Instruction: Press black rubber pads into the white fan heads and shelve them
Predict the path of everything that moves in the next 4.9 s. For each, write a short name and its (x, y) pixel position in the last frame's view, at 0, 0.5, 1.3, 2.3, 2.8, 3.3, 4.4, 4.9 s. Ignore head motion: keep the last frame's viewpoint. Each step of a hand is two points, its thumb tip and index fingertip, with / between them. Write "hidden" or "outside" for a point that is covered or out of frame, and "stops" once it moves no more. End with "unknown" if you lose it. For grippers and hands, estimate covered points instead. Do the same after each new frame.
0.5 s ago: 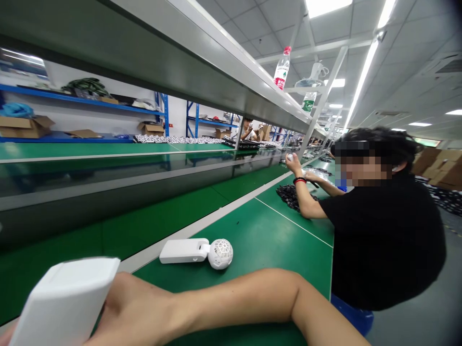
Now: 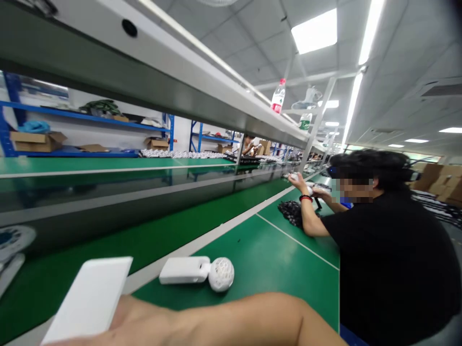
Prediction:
white handheld fan: hidden outside outside outside outside (89, 336) hidden hidden

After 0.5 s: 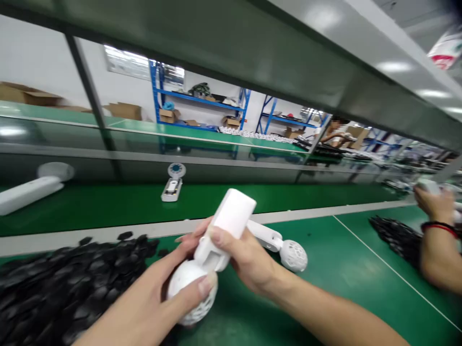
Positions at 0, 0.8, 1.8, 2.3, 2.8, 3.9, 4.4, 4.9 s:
white handheld fan: (213, 250) (205, 240) (204, 252) (203, 249) (219, 236) outside (54, 175) (143, 181)
white handheld fan: hidden outside outside outside outside outside outside (0, 203)
left hand: (205, 265)/(208, 239) (201, 270)/(190, 207) (187, 278)/(204, 236) (189, 273)/(199, 227) (193, 272)/(186, 220) (37, 180)/(5, 185) (95, 181)/(77, 190) unknown
right hand: (206, 232)/(199, 239) (193, 258)/(201, 256) (195, 270)/(205, 272) (193, 273)/(197, 264) (192, 246)/(198, 242) (192, 248)/(191, 253) (193, 258)/(184, 261) (195, 246)/(189, 247)

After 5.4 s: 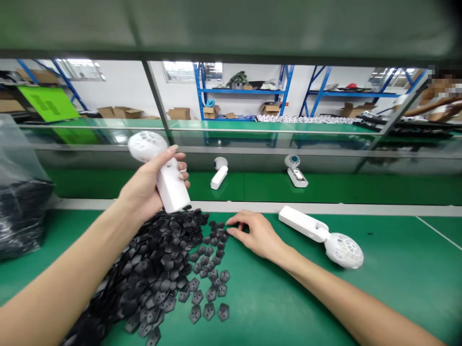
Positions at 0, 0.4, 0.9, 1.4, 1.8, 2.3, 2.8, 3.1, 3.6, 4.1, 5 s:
white handheld fan: hidden (140, 187) (230, 199) (260, 201) (265, 203) (252, 213) (237, 225) (239, 224) (234, 222) (228, 214) (224, 212)
black pentagonal rubber pad: hidden hidden hidden hidden (252, 198) (240, 216) (240, 221) (239, 224) (239, 228) (245, 212) (229, 203)
left hand: (180, 147)/(182, 154) (193, 156)/(197, 165) (244, 183)/(236, 185) (249, 200)/(247, 198) (230, 185)/(234, 197) (236, 192)/(238, 206) (246, 206)/(247, 219) (249, 209)/(246, 222) (243, 204)/(241, 216) (244, 188)/(244, 202) (228, 193)/(234, 198)
right hand: (230, 229)/(226, 226) (231, 235)/(225, 233) (249, 214)/(246, 219) (264, 187)/(255, 189) (249, 202)/(256, 203) (232, 226)/(243, 223) (231, 253)/(259, 225) (227, 252)/(255, 221) (225, 229)/(248, 224) (237, 274)/(243, 282) (241, 262)/(240, 273)

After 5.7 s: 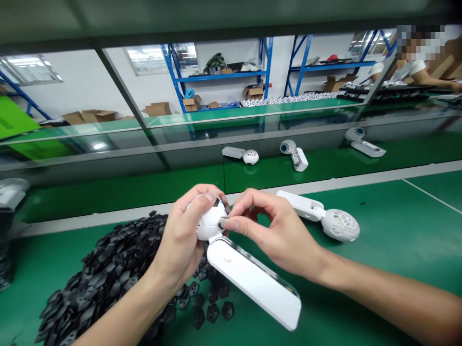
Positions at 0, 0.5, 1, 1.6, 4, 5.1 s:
white handheld fan: (227, 255) (226, 258) (224, 267) (208, 214) (216, 219) (211, 240)
black pentagonal rubber pad: (223, 222) (227, 234) hidden hidden hidden hidden
black pentagonal rubber pad: hidden hidden hidden hidden (251, 205) (238, 232)
left hand: (220, 192)/(222, 204) (225, 202)/(225, 212) (234, 214)/(229, 224) (230, 191)/(225, 196) (223, 186)/(231, 199) (233, 248)/(248, 232)
right hand: (220, 223)/(230, 230) (211, 250)/(234, 237) (212, 263)/(235, 234) (223, 231)/(242, 231) (233, 216)/(239, 217) (228, 272)/(247, 238)

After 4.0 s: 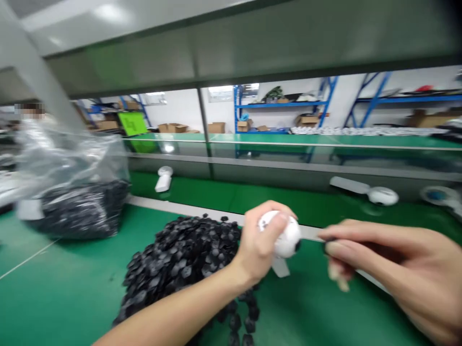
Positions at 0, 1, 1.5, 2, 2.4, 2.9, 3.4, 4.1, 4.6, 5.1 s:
white handheld fan: (282, 240) (291, 260) (282, 264) (302, 257) (287, 228) (282, 227) (284, 209) (288, 188) (286, 187) (282, 185)
black pentagonal rubber pad: (327, 240) (321, 263) (313, 250) (305, 238) hidden hidden hidden hidden hidden hidden
black pentagonal rubber pad: hidden hidden hidden hidden hidden (258, 310) (274, 281) (306, 222) hidden hidden
left hand: (298, 213)/(296, 225) (310, 277)/(324, 268) (292, 284)/(312, 267) (315, 231)/(320, 241) (310, 198)/(295, 208) (304, 207)/(282, 234) (299, 215)/(292, 207) (306, 236)/(313, 210) (299, 225)/(295, 211) unknown
right hand: (310, 246)/(306, 248) (325, 299)/(325, 273) (336, 333)/(312, 269) (304, 257)/(310, 244) (282, 302)/(290, 322) (265, 318)/(268, 321) (263, 307)/(268, 322) (303, 223)/(314, 232) (311, 233)/(300, 238) (289, 227)/(288, 186)

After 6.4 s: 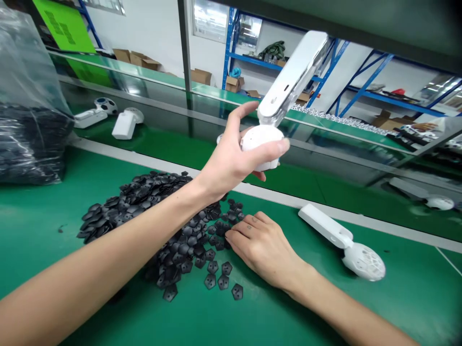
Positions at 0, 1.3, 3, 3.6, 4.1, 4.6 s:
white handheld fan: (278, 108) (287, 154) (280, 164) (306, 177) (334, 164) (359, 161)
left hand: (291, 144)/(264, 109) (272, 167)/(267, 138) unknown
right hand: (232, 235)/(231, 242) (289, 185)/(290, 193) (268, 190)/(270, 161) (300, 173)/(294, 174) (334, 160)/(329, 161) (356, 158)/(353, 157)

